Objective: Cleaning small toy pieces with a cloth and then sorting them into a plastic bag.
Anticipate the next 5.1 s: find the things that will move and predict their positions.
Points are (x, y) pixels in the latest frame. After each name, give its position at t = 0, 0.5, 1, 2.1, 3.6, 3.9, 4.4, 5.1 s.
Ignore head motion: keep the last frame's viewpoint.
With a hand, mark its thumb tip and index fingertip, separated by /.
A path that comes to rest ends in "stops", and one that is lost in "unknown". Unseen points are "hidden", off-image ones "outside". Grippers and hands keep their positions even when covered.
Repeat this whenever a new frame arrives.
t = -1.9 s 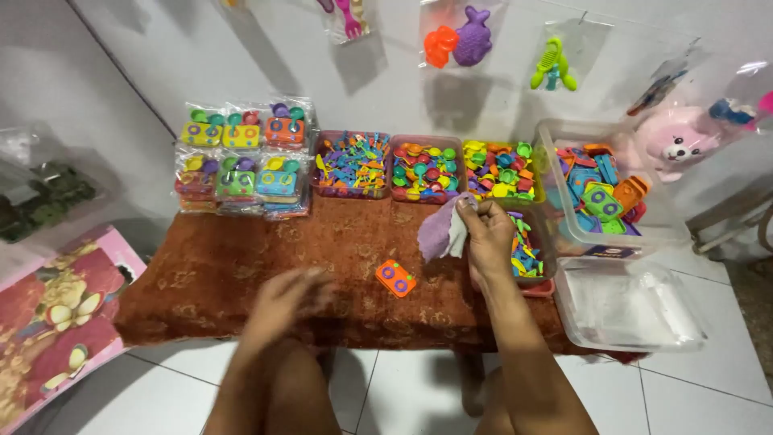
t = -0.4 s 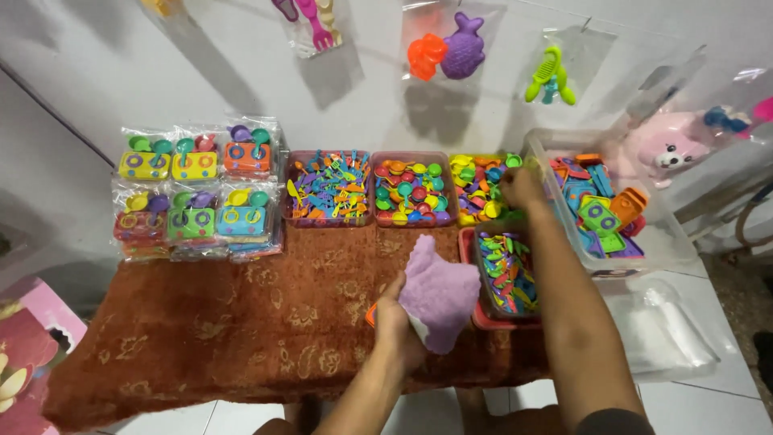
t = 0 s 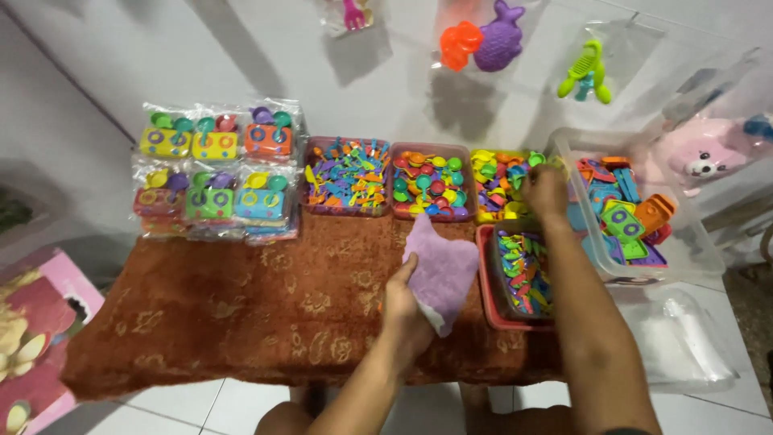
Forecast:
purple and white cloth: (440, 273) (436, 269) (424, 269) (436, 238) (425, 249) (437, 246) (438, 250) (435, 252)
small green toy pot: hidden (445, 252) (420, 239) hidden hidden hidden hidden hidden
left hand: (419, 248)/(430, 254) (426, 254)/(433, 245) (407, 239)/(406, 222) (420, 236)/(422, 229) (423, 245)/(425, 235) (449, 258)/(432, 239) (441, 252)/(441, 249) (430, 250)/(432, 250)
right hand: (528, 179)/(531, 178) (457, 253)/(451, 245) (453, 267)/(453, 264) (450, 258)/(447, 241) (447, 251)/(427, 250) (453, 254)/(439, 248) (451, 251)/(437, 253) (448, 253)/(433, 259)

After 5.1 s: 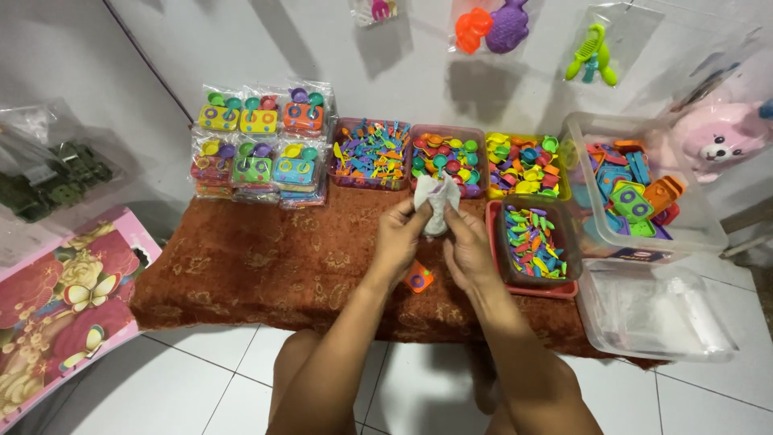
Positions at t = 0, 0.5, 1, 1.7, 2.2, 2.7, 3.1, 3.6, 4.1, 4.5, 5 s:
purple and white cloth: (436, 203) (446, 196) (437, 195) (424, 200) (435, 195) (432, 202) (434, 200) (420, 198) (438, 214) (449, 230) (430, 218)
small green toy pot: hidden hidden hidden hidden hidden hidden hidden (443, 190) (433, 193) (440, 203) (425, 209)
left hand: (432, 202)/(434, 202) (447, 213)/(443, 199) (424, 197)/(424, 195) (411, 198)/(407, 195) (421, 203)/(425, 200) (420, 203)/(426, 199) (432, 201)/(428, 197) (416, 216)/(381, 193) (434, 209)/(428, 183) (437, 218)/(444, 190) (423, 194)/(419, 230)
right hand: (447, 204)/(434, 209) (463, 197)/(454, 203) (445, 203)/(440, 206) (425, 221)/(424, 218) (440, 205)/(437, 206) (430, 210)/(429, 208) (449, 197)/(439, 198) (439, 207)/(449, 206) (439, 219)/(435, 203) (445, 234)/(441, 199) (442, 234)/(427, 215)

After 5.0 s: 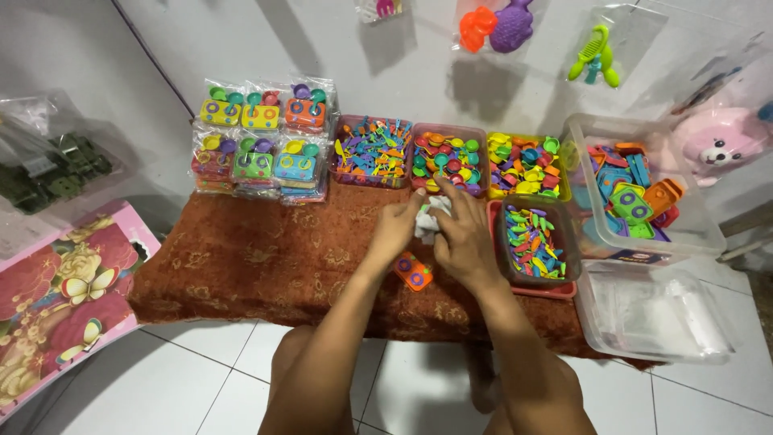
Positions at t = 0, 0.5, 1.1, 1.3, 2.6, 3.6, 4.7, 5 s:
purple and white cloth: (431, 216) (452, 214) (493, 213) (480, 210) (445, 231) (467, 211) (381, 208) (371, 209)
small green toy pot: (426, 208) (437, 199) (438, 251) (439, 243) hidden (434, 248) stops
left hand: (424, 193)/(420, 228) (440, 209)/(435, 187) (437, 264)/(432, 247) (441, 251)/(433, 232) (436, 229)/(441, 227) (393, 200)/(402, 205) (362, 184)/(376, 191) (351, 195)/(362, 199)
right hand: (443, 232)/(428, 214) (460, 205)/(456, 201) (505, 186)/(500, 191) (504, 182)/(493, 183) (444, 211)/(454, 203) (478, 203)/(485, 185) (456, 171)/(461, 168) (460, 180)/(461, 182)

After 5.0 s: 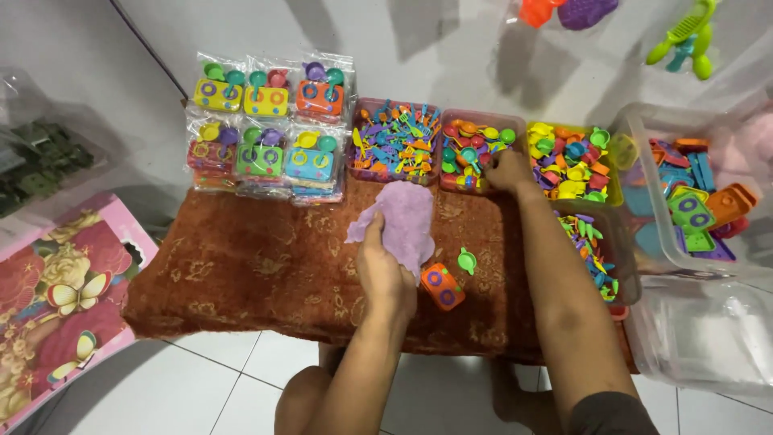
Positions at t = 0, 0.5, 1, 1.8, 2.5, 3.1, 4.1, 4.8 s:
purple and white cloth: (400, 224) (401, 220) (413, 213) (440, 219) (444, 248) (457, 238) (471, 233) (474, 220)
small red toy pan: (486, 161) (484, 154) (483, 146) (455, 213) hidden hidden (473, 224) hidden
left hand: (377, 208)/(388, 209) (382, 203)/(391, 204) (392, 194)/(406, 192) (431, 236)/(437, 203) (454, 243)/(454, 221) (449, 241)/(460, 229) (458, 231)/(456, 200) (452, 245)/(468, 215)
right hand: (489, 170)/(489, 172) (493, 164)/(492, 165) (501, 151)/(504, 146) (458, 229)/(461, 222) (469, 253)/(466, 245) (469, 251)/(466, 247) (507, 215)/(492, 212) (486, 233)/(493, 217)

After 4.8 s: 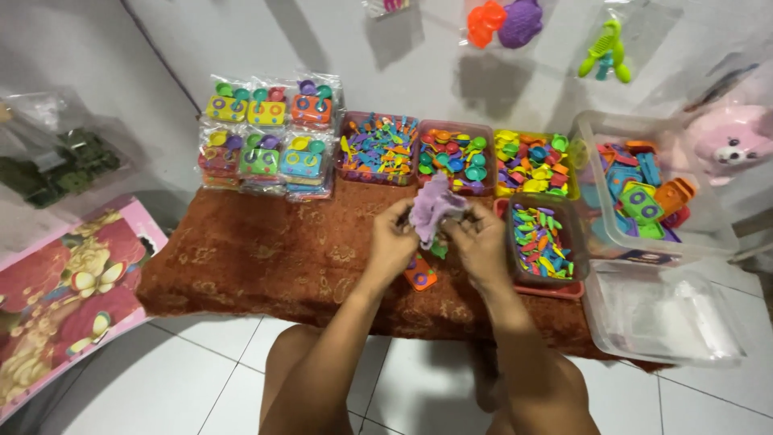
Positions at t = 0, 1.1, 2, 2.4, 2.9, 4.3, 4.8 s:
purple and white cloth: (434, 210) (438, 216) (438, 206) (433, 206) (419, 213) (356, 179) (308, 189)
small red toy pan: hidden hidden hidden hidden (425, 216) (447, 205) (440, 246)
left hand: (416, 231)/(428, 205) (423, 228)/(432, 209) (415, 226)/(432, 212) (412, 226)/(425, 201) (396, 218)/(406, 200) (334, 173)/(338, 177) (277, 179)/(286, 172)
right hand: (444, 221)/(449, 208) (439, 227)/(446, 215) (449, 219)/(453, 204) (445, 222)/(450, 206) (462, 226)/(450, 198) (454, 226)/(455, 221) (457, 246)/(466, 251)

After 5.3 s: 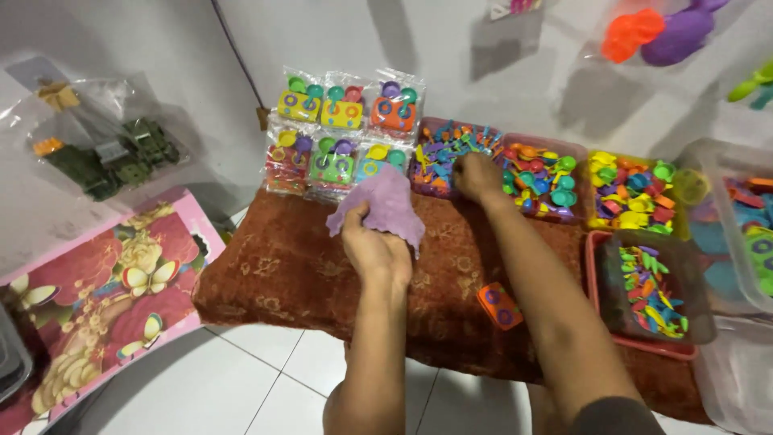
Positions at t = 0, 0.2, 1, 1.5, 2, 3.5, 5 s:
purple and white cloth: (380, 205) (379, 203) (391, 201) (477, 218) (538, 323) outside outside
blue toy utensils: hidden hidden (476, 120) (484, 224) (535, 322) outside hidden
left hand: (364, 196)/(365, 189) (361, 194)/(363, 189) (381, 198)/(383, 192) (493, 213)/(481, 215) (542, 316)/(535, 316) outside outside
right hand: (458, 174)/(458, 173) (459, 174)/(461, 169) (480, 139)/(484, 136) (499, 237)/(504, 228) (558, 340)/(545, 322) outside/(545, 434) outside/(543, 433)

